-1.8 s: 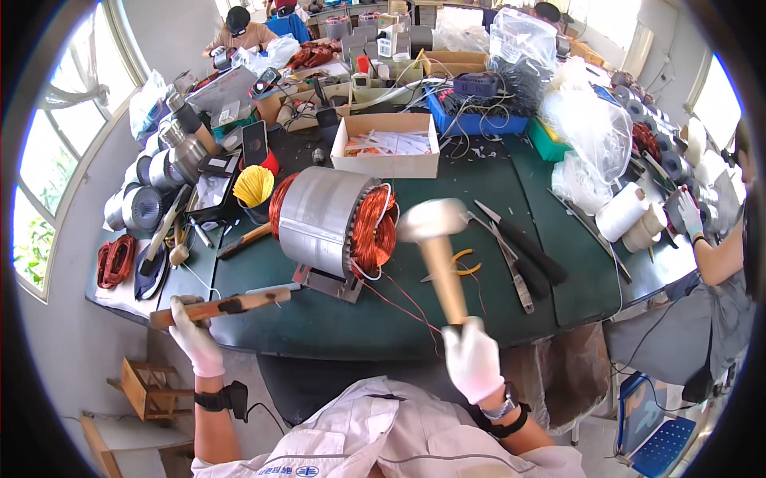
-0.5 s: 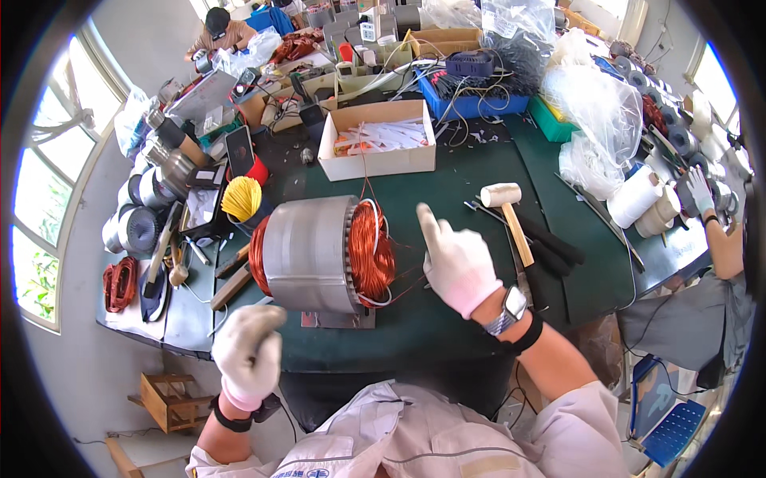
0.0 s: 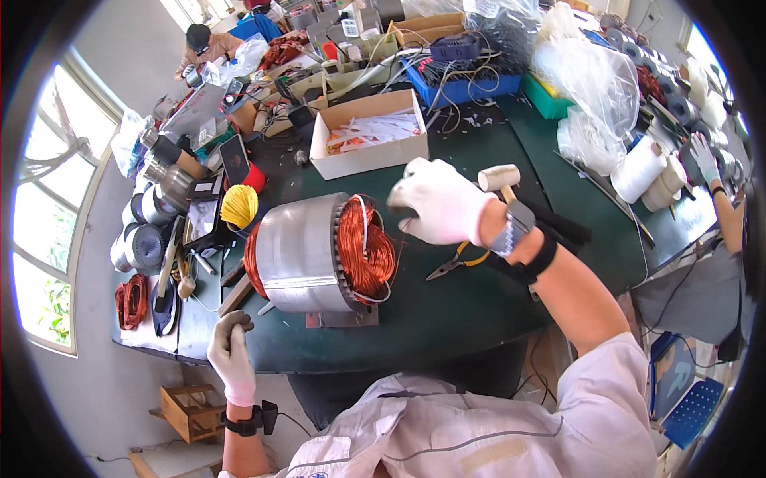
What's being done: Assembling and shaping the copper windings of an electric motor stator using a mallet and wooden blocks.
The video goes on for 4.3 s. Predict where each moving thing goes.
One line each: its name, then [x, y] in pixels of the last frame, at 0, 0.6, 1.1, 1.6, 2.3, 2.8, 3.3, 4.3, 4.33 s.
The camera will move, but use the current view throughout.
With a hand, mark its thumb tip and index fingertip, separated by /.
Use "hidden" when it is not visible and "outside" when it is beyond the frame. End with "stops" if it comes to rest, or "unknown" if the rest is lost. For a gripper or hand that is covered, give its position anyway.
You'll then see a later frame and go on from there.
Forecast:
motor stator with copper windings: [318, 253] [318, 253] [318, 253] [318, 253] [316, 262] [322, 297] hidden hidden hidden
left hand: [236, 328]/[243, 316] [239, 325]/[246, 314] [365, 363]/[373, 351] [469, 388]/[480, 364] [277, 336]/[277, 332] [371, 409]/[375, 398] unknown
right hand: [406, 223]/[399, 207] [463, 277]/[462, 276] [446, 250]/[447, 244] [431, 248]/[432, 243] [467, 268]/[471, 268] [413, 277]/[407, 270] [404, 265]/[386, 261] [436, 267]/[416, 237] [437, 268]/[420, 245]

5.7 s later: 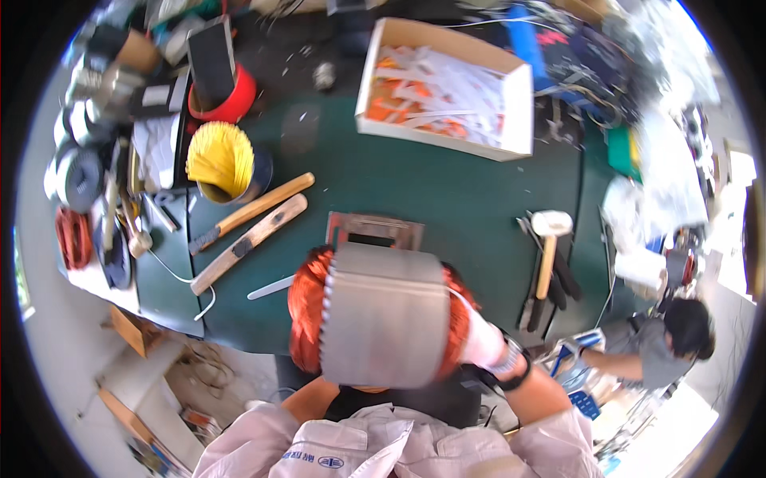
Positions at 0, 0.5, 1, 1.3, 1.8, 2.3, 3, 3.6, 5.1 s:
motor stator with copper windings: [381, 315] [401, 328] stops
seat cushion with orange bamboo mat: hidden [453, 439] [400, 407] [389, 410] [389, 410] [389, 410] [389, 410] [389, 410] [391, 431]
left hand: [387, 370]/[384, 357] [308, 367]/[317, 352] [276, 349]/[285, 339] [274, 367]/[279, 353] [364, 395]/[359, 375] [401, 425]/[423, 403] [482, 298]/[510, 279] [488, 271]/[485, 260] [480, 283]/[514, 264]
right hand: [430, 336]/[418, 303] [493, 365]/[498, 351] [363, 426]/[362, 424] [370, 383]/[392, 388] [359, 382]/[383, 397] [391, 363]/[404, 359] [389, 298]/[390, 297] [372, 266]/[370, 262] [365, 391]/[372, 400]

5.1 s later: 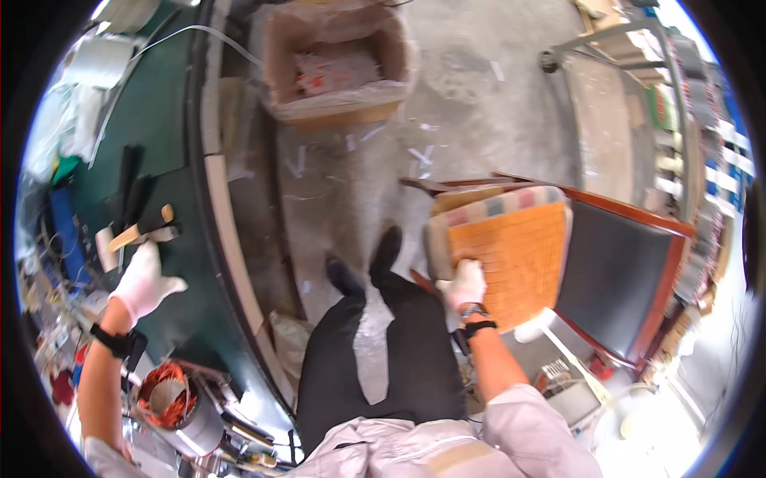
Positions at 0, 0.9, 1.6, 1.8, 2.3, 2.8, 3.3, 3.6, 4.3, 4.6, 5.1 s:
yellow-handled pliers: [213, 247] [213, 247] [213, 247] [213, 247] [203, 254] [223, 237] [249, 198] [234, 199] [146, 207] [93, 164] [93, 164]
seat cushion with orange bamboo mat: [505, 261] [487, 249] hidden hidden hidden hidden [479, 207] [504, 219] [364, 445] [364, 445] hidden
left hand: [178, 286]/[157, 245] [276, 232]/[267, 234] [225, 245]/[216, 251] [212, 260]/[204, 265] [209, 263]/[203, 267] [229, 238]/[226, 245] [255, 195]/[252, 203] [292, 216]/[293, 225] [169, 238]/[179, 226] [161, 277]/[172, 254] [283, 441]/[282, 431]
right hand: [441, 284]/[461, 271] [518, 264]/[522, 256] [408, 233]/[411, 229] [390, 233]/[393, 231] [370, 234]/[374, 235] [377, 221]/[381, 225] [462, 219]/[467, 226] [452, 214]/[457, 221] [478, 221]/[486, 216] [376, 185]/[387, 179] [172, 242]/[155, 234]

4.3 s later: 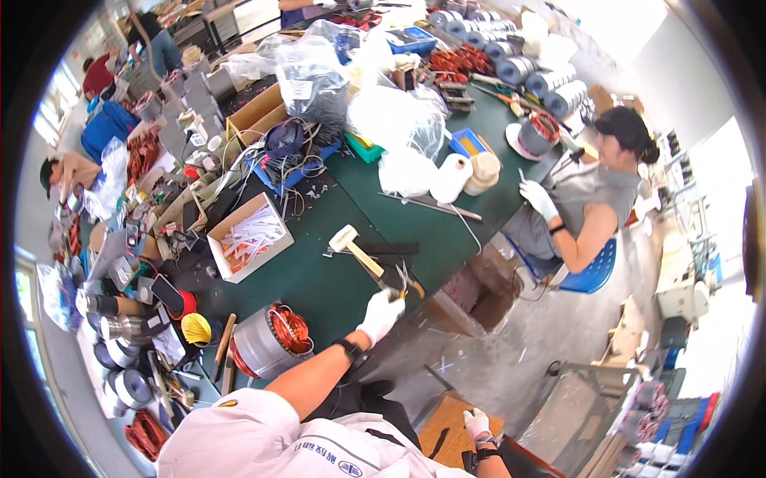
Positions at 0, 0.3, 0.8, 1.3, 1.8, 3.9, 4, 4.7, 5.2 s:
motor stator with copper windings: [270, 341] [270, 341] [270, 341] [258, 338] [287, 334] [360, 296] [361, 295] [346, 307] [348, 303]
white mallet with wooden handle: [356, 250] [356, 250] [354, 251] [362, 232] stops
yellow-handled pliers: [407, 282] [401, 212] stops
rusty metal stand: hidden [268, 313] [268, 313] [268, 313] [268, 313] [204, 423] [200, 419] [216, 425] [216, 425]
long wooden paddle with black ends: hidden [162, 391] [162, 391] [162, 391] [162, 391] [162, 391] [162, 391] [184, 367] [208, 342]
left hand: [400, 304]/[400, 302] [406, 322]/[404, 315] [292, 414]/[293, 409] [250, 361]/[256, 357] [254, 342]/[264, 336] [227, 410]/[211, 405] [225, 404]/[209, 399] [165, 396]/[157, 395] [217, 372]/[208, 362]
right hand: [464, 411]/[467, 413] [459, 368]/[461, 369] [372, 288]/[366, 271] [299, 335]/[307, 333] [304, 323]/[311, 332] [376, 251]/[377, 257] [376, 251]/[376, 258] [368, 271]/[371, 283] [361, 269]/[371, 283]

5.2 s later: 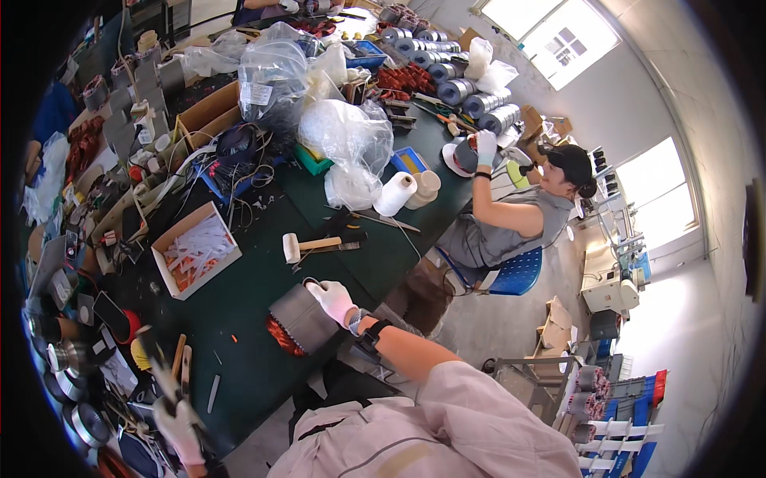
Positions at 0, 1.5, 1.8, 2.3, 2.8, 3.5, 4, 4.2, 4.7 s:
motor stator with copper windings: [303, 319] [294, 322] [293, 346] [284, 342] [278, 337] [261, 323] [250, 313] [257, 324] [265, 340]
long wooden paddle with black ends: [163, 374] [308, 270] [304, 279] [302, 309] [288, 301] [276, 287] [269, 271] [277, 281] [273, 293]
left hand: [177, 406]/[165, 396] [277, 335]/[280, 342] [266, 360]/[276, 361] [251, 349]/[265, 352] [238, 339]/[255, 342] [224, 333]/[241, 329] [239, 338]/[243, 338] [243, 348]/[250, 348] [233, 356]/[251, 354]
right hand: [309, 283]/[317, 297] [316, 310]/[319, 303] [325, 317]/[329, 305] [336, 350]/[336, 331] [323, 340]/[325, 322] [310, 326]/[312, 309] [290, 312]/[288, 295] [298, 319]/[293, 302] [310, 323]/[311, 310]

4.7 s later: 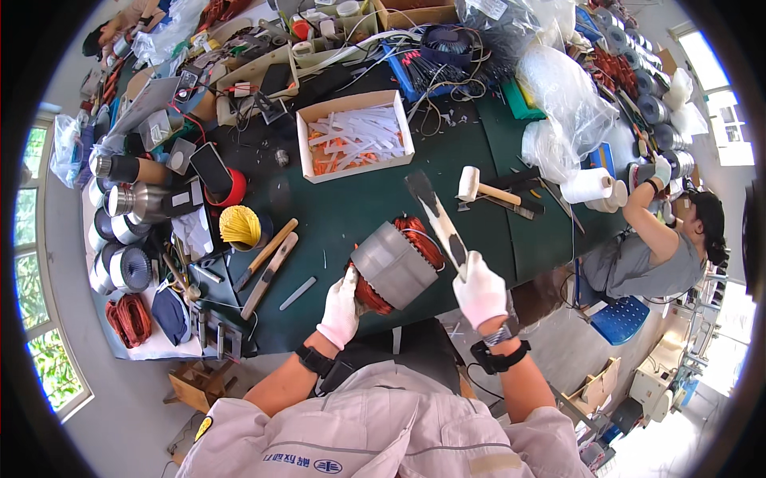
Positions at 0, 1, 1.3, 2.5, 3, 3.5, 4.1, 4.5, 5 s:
motor stator with copper windings: [395, 264] [369, 238] [364, 242] [362, 247] [398, 243] [383, 276] [391, 284] [396, 294] [396, 293]
long wooden paddle with black ends: [440, 225] [409, 188] [398, 201] [451, 210] [468, 230] [468, 230] [452, 229] [432, 264] [431, 259]
left hand: [349, 267]/[368, 270] [340, 265]/[351, 258] [334, 264]/[350, 269] [381, 304]/[379, 285] [392, 207]/[386, 200] [355, 294]/[361, 287] [370, 316]/[373, 308] [386, 336]/[390, 327] [384, 335]/[388, 325]
right hand: [458, 273]/[466, 261] [427, 245]/[434, 229] [419, 254]/[413, 233] [463, 253]/[471, 244] [431, 272]/[410, 283] [426, 278]/[425, 268] [468, 272]/[476, 260] [449, 319]/[462, 301] [447, 312]/[461, 303]

